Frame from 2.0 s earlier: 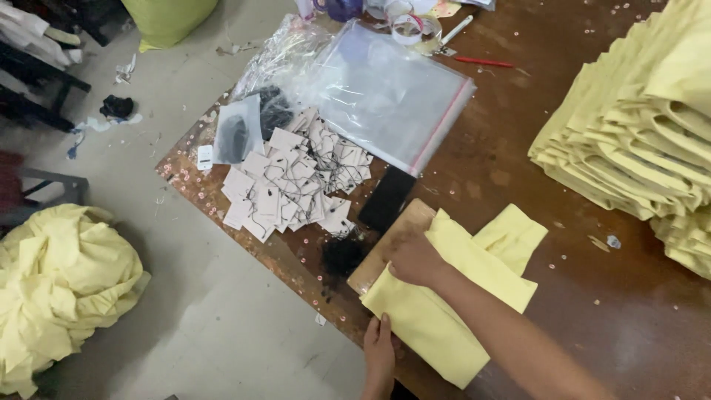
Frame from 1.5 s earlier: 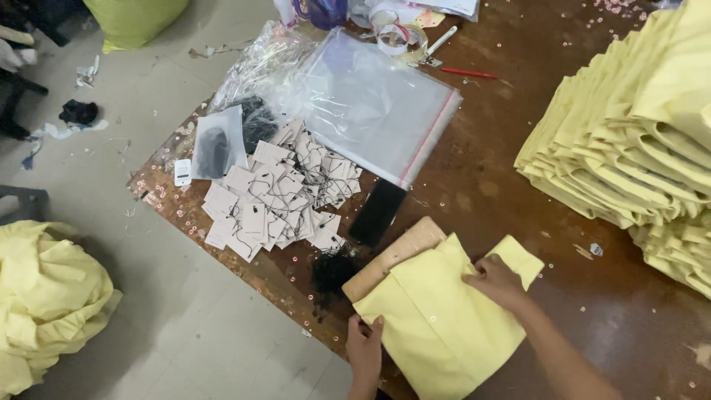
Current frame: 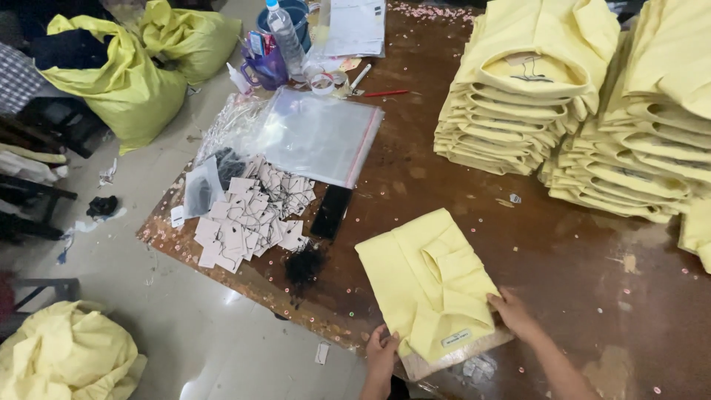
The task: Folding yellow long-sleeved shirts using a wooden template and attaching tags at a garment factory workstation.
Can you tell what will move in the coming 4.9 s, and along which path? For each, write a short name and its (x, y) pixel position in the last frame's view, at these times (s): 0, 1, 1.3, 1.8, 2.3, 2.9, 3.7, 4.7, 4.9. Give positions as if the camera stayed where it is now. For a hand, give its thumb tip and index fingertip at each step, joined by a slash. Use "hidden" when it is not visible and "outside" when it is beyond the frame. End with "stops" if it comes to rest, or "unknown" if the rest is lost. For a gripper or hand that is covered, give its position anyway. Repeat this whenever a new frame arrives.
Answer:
yellow long-sleeved shirt: (428, 283) (421, 261) (426, 267) (426, 267) (425, 279) (402, 248) (397, 243) stops
wooden folding template: (444, 322) (556, 347) (592, 355) (592, 336) (585, 338) stops
pale pink hang tag with black string: hidden hidden hidden hidden hidden hidden hidden (340, 267) (408, 310)
left hand: (396, 333)/(389, 325) (392, 294)/(382, 293) (391, 292)/(389, 296) (376, 302)/(370, 299) (367, 288)/(371, 289) (331, 291)/(334, 282) (279, 234)/(281, 223) (337, 260)/(345, 254) (408, 302)/(417, 297)

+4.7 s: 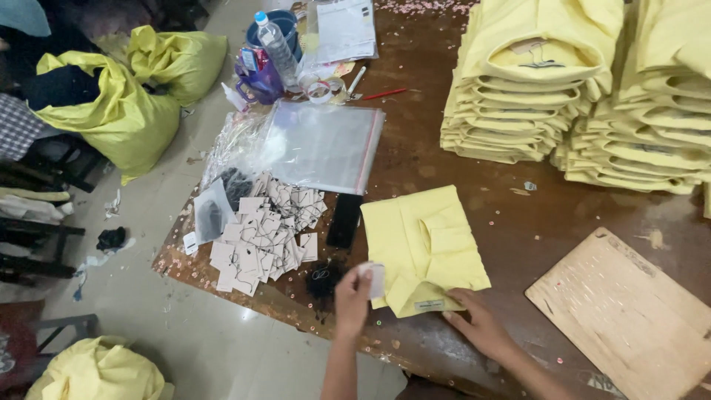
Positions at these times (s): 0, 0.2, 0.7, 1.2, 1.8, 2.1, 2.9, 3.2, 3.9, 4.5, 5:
yellow long-sleeved shirt: (423, 249) (425, 248) (425, 247) (436, 238) (445, 250) (462, 280) stops
pale pink hang tag with black string: (372, 280) (447, 316) (491, 321) (517, 322) (509, 342) (521, 335) hidden hidden hidden hidden hidden
left hand: (369, 273)/(375, 266) (448, 309)/(457, 302) (428, 316)/(431, 301) (455, 285)/(458, 283) (482, 307)/(479, 310) (492, 332)/(489, 333) (485, 321)/(480, 327) (470, 301)/(475, 307) (488, 320)/(482, 302) (501, 338)/(506, 313) (503, 338)/(506, 313)
right hand: (447, 313)/(445, 290) (453, 315)/(454, 302) (544, 298)/(530, 300) (515, 314)/(514, 328) (504, 333)/(501, 329) (504, 348)/(499, 347) (496, 351)/(494, 343) (505, 369)/(494, 358) (507, 360)/(506, 352) (500, 341)/(498, 337) (501, 339)/(498, 336)

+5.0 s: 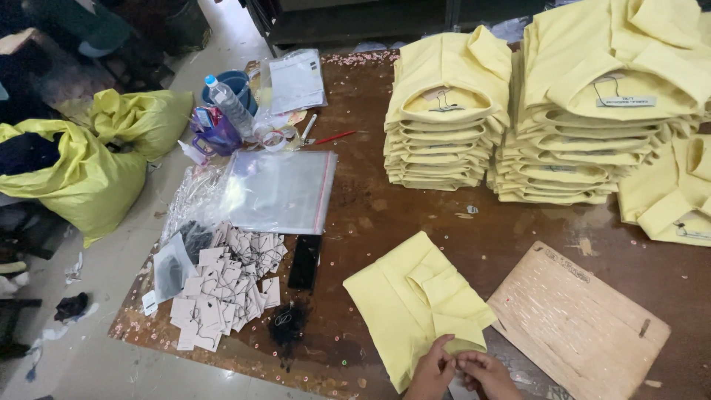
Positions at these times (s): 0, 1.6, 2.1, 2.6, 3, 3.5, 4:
yellow long-sleeved shirt: (419, 307) (424, 312) (420, 314) (419, 315) (424, 319) (538, 279) (640, 24)
pale pink hang tag with black string: hidden (463, 378) (456, 387) (436, 329) (436, 344) (555, 301) (685, 50)
right hand: (459, 364)/(457, 361) (468, 359)/(461, 366) outside/(468, 388) (440, 277)/(453, 262) (450, 297)/(454, 297) (594, 263)/(602, 246) outside

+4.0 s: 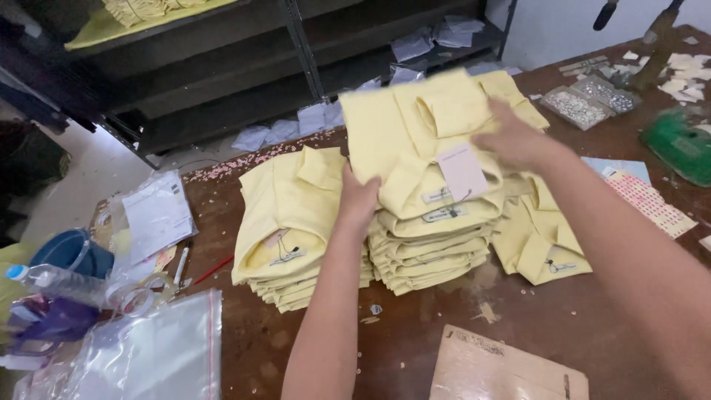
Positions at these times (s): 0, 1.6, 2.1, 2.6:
pale pink hang tag with black string: (462, 171) (446, 146) stops
right hand: (468, 141)/(483, 112) outside outside outside

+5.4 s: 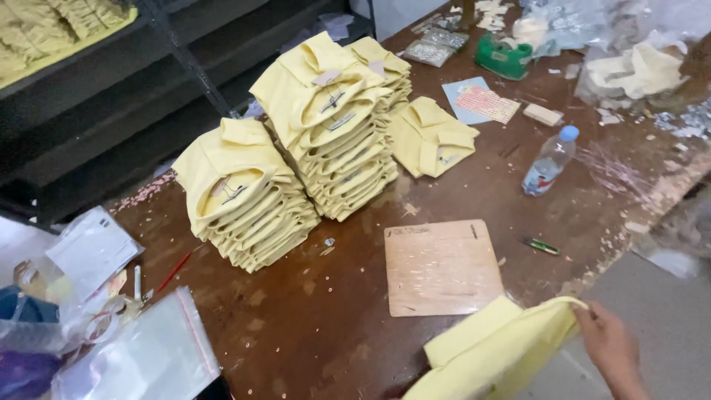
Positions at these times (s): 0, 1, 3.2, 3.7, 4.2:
wooden folding template: (442, 268) (442, 268) (486, 223) (472, 182) (350, 391)
yellow long-sleeved shirt: (494, 356) (414, 318) hidden (388, 285) (388, 285)
right hand: (577, 307)/(577, 319) (413, 331)/(406, 308) (465, 207)/(469, 209) (503, 168)/(504, 148) (347, 339)/(353, 336)

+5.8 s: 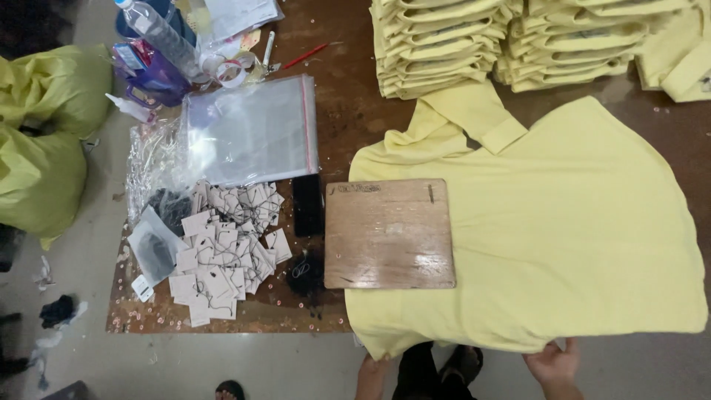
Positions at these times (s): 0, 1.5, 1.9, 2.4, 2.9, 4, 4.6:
yellow long-sleeved shirt: (522, 233) (526, 235) (523, 235) (514, 218) (511, 217) (515, 215) (508, 247)
left hand: (392, 346)/(389, 331) (406, 310)/(402, 304) (418, 268)/(416, 257) (392, 257)/(387, 244) (393, 265)/(387, 250) (400, 149)/(390, 147) (384, 228)/(381, 231)
right hand: (568, 330)/(545, 318) (472, 322)/(478, 286) (549, 196)/(536, 186) (664, 233)/(662, 234) (672, 154)/(656, 146) (584, 122)/(563, 108) (637, 276)/(635, 264)

